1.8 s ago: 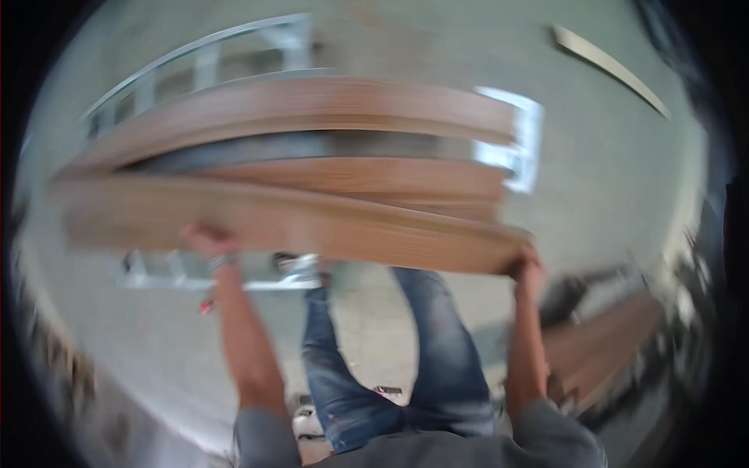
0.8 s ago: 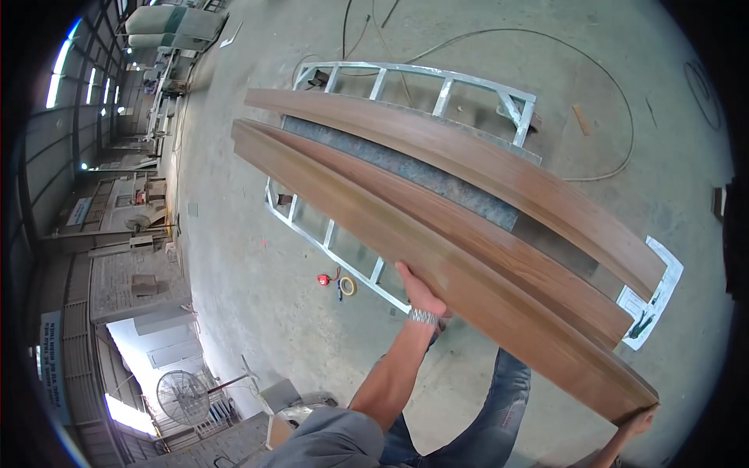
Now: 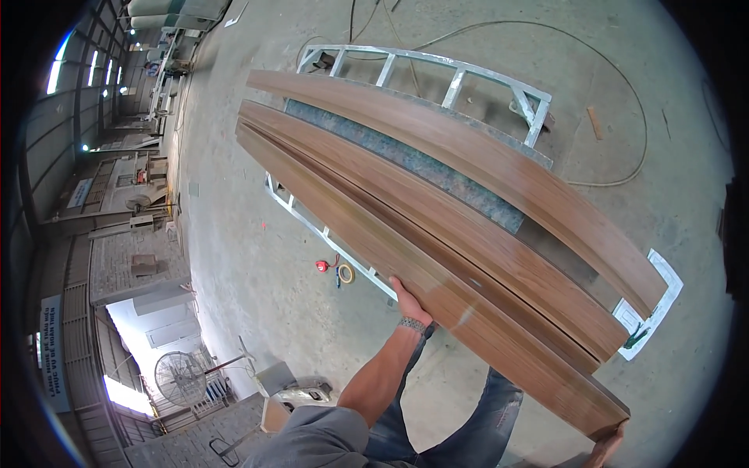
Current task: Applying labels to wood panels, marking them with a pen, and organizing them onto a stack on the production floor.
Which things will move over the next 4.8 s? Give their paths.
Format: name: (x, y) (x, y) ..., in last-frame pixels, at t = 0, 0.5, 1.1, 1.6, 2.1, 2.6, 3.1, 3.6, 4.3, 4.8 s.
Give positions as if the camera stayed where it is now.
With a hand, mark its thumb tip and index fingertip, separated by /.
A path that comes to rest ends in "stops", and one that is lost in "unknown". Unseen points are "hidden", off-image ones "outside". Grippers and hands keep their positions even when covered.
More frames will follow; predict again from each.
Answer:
long brown wood panel: (380, 248) (443, 280) (490, 289) (494, 302) (493, 303) (497, 305) (482, 300) (498, 306) stops
left hand: (387, 275)/(416, 269) (418, 282)/(416, 292) (450, 280)/(438, 252) (467, 295)/(463, 260) (466, 299)/(464, 262) (472, 302)/(467, 264) unknown
right hand: (627, 421)/(619, 412) (614, 385)/(603, 385) (639, 300)/(644, 291) (608, 379)/(611, 376) (605, 380)/(608, 379) (609, 382)/(608, 382) (606, 379)/(604, 378) (604, 378)/(607, 377) (599, 368)/(608, 374) (598, 372)/(603, 376)

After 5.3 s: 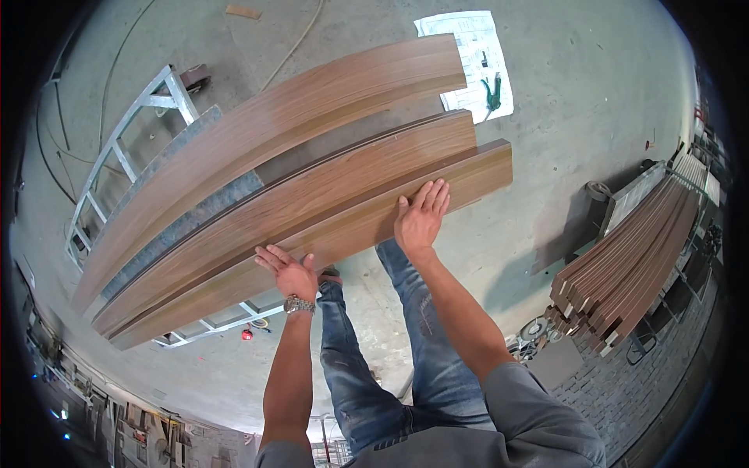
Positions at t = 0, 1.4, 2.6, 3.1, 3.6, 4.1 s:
long brown wood panel: (302, 248) (186, 300) (209, 329) (212, 348) (206, 418) hidden
left hand: (308, 255)/(267, 248) (276, 341)/(276, 338) (257, 303)/(270, 286) (252, 354)/(255, 331) (246, 422)/(244, 402) outside
right hand: (402, 198)/(431, 182) (298, 265)/(265, 233) (309, 282)/(281, 254) (306, 340)/(325, 322) (441, 443)/(450, 430) outside/(438, 466)

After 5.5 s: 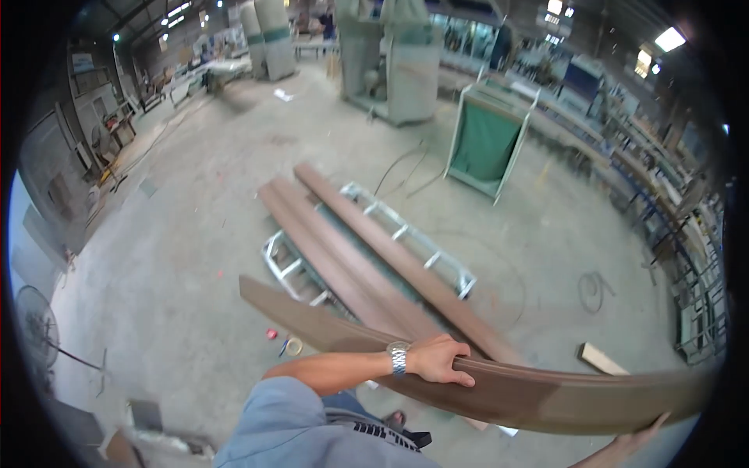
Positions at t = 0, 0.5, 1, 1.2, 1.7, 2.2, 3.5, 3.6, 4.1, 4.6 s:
long brown wood panel: (468, 386) (363, 335) (373, 328) (379, 335) (387, 333) (444, 367) (450, 378) (449, 380) (442, 376) (442, 371)
left hand: (470, 384)/(460, 363) (393, 341)/(385, 335) (365, 302)/(356, 297) (359, 296)/(352, 288) (366, 326)/(368, 320) (456, 360)/(456, 354) (488, 357)/(504, 333) stops
right hand: (668, 412)/(664, 400) (501, 429)/(504, 432) (422, 397)/(417, 393) (419, 383)/(412, 378) (447, 419)/(451, 427) (474, 418)/(475, 426) (472, 429)/(464, 430) (471, 428)/(462, 428) (472, 426)/(461, 427) (474, 423)/(464, 426)

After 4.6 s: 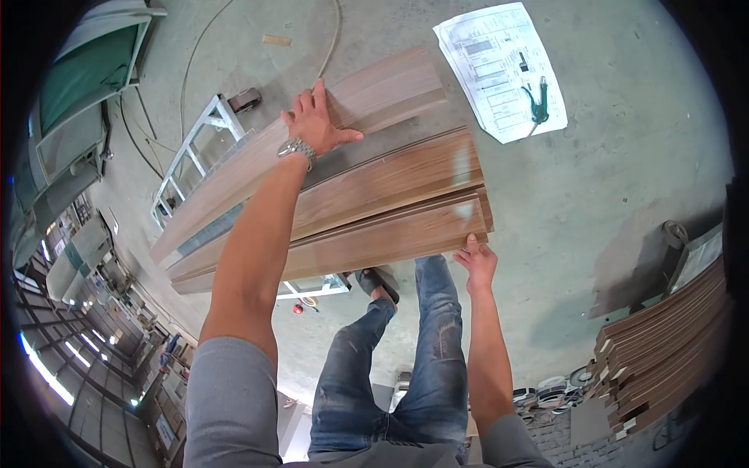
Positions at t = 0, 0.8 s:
left hand: (363, 138)/(318, 79) (324, 167)/(311, 155)
right hand: (475, 233)/(468, 241) (499, 221)/(523, 221)

